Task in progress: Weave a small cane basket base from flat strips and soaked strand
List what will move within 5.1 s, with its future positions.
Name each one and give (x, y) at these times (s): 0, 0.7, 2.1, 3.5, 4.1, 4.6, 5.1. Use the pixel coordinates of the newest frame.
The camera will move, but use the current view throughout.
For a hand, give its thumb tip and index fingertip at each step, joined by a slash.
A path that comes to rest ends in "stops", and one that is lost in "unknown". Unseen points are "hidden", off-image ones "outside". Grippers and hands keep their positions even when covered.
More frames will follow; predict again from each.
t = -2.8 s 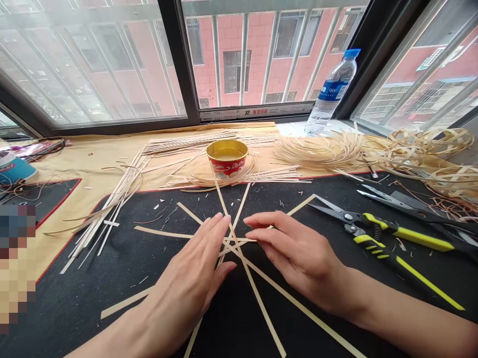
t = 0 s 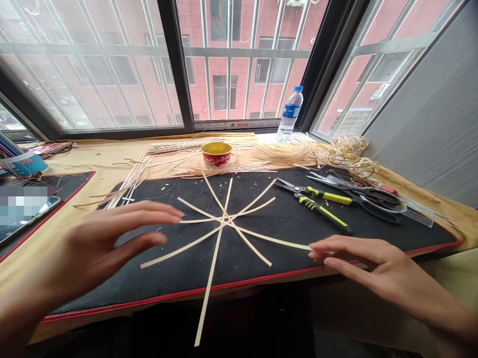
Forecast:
left hand: (171, 242)/(186, 231) (220, 245)/(238, 232) (221, 246)/(239, 234) (233, 187)/(231, 183) (236, 191)/(234, 191) (235, 195)/(231, 195) (234, 195)/(231, 196)
right hand: (323, 263)/(311, 252) (278, 232)/(273, 211) (234, 201)/(256, 180) (235, 198)/(247, 186) (238, 210)/(247, 186) (239, 214)/(247, 187) (235, 221)/(244, 186)

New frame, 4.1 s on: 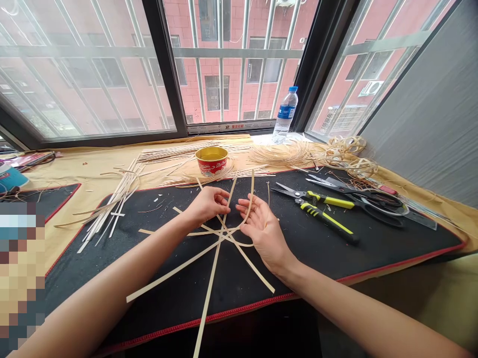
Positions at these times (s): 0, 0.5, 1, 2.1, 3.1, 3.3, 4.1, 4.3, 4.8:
left hand: (235, 200)/(233, 200) (234, 205)/(230, 205) (233, 205)/(230, 205) (234, 209)/(232, 207) (234, 205)/(231, 206) (234, 208)/(231, 208) (230, 210)/(230, 208) (230, 208)/(229, 207) (234, 202)/(231, 203)
right hand: (239, 225)/(247, 197) (240, 229)/(247, 197) (236, 236)/(243, 196) (235, 217)/(241, 195) (229, 233)/(241, 198) (230, 235)/(239, 197) (226, 237)/(236, 197) stops

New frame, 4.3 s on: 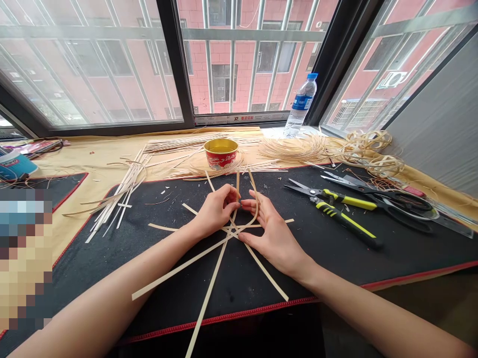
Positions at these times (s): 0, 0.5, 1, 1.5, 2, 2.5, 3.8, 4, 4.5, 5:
left hand: (241, 203)/(240, 202) (245, 197)/(241, 197) (245, 192)/(241, 191) (244, 191)/(242, 187) (244, 197)/(250, 192) (159, 196)/(157, 185) (233, 202)/(240, 207) (233, 201)/(238, 208) (230, 207)/(239, 204) unknown
right hand: (238, 233)/(248, 192) (238, 234)/(247, 193) (239, 233)/(247, 192) (239, 233)/(248, 191) (243, 222)/(253, 184) (243, 223)/(251, 184) (228, 223)/(219, 201) (223, 220)/(218, 206) (218, 215)/(216, 206) (225, 214)/(221, 207)

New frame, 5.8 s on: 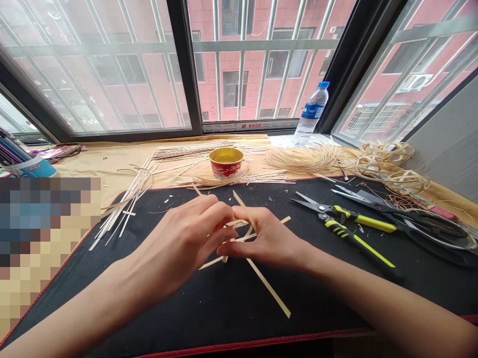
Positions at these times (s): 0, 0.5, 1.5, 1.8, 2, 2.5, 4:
star-shaped base of interlaced flat cane strips: (238, 241) (238, 240) (236, 242) (227, 241) (226, 243) (232, 240) (231, 243)
left hand: (234, 228)/(232, 229) (227, 179)/(226, 181) (184, 142)/(184, 142) (176, 203)/(177, 200) (180, 218)/(182, 211) (172, 186)/(171, 184) (237, 270)/(229, 269)
right hand: (219, 254)/(217, 237) (222, 246)/(218, 233) (225, 247)/(221, 237) (223, 274)/(221, 210) (236, 285)/(258, 183) (328, 171)/(311, 170) (248, 166)/(251, 166)

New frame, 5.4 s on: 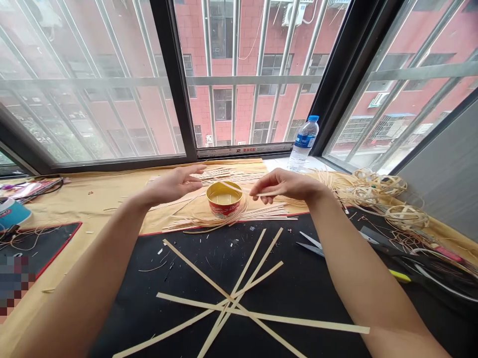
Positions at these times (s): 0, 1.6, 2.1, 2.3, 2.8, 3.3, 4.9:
single thin cane strand: (238, 190) (246, 170) (225, 191) (228, 193) (237, 192) (242, 170) (231, 199)
right hand: (257, 198)/(252, 198) (244, 163)/(239, 168) (231, 185)/(228, 190) (232, 188)/(231, 193) (233, 178)/(231, 184) (250, 147)/(246, 149) (237, 183)/(235, 179)

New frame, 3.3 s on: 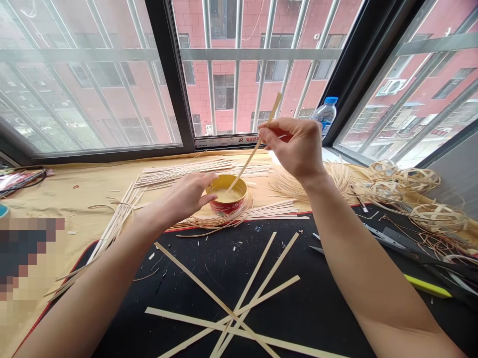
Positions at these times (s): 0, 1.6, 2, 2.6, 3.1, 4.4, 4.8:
single thin cane strand: (248, 162) (233, 195) (236, 199) (226, 202) (217, 197) (186, 178) (182, 180)
left hand: (220, 195)/(219, 192) (219, 195)/(219, 188) (217, 189)/(224, 180) (215, 180)/(219, 167) (209, 171)/(215, 156) (182, 142)/(181, 116) (187, 144)/(182, 120)
right hand: (260, 132)/(254, 134) (241, 176)/(238, 173) (242, 177)/(240, 177) (243, 183)/(245, 183) (243, 186)/(244, 190) (237, 184)/(234, 185) (237, 184)/(230, 183)

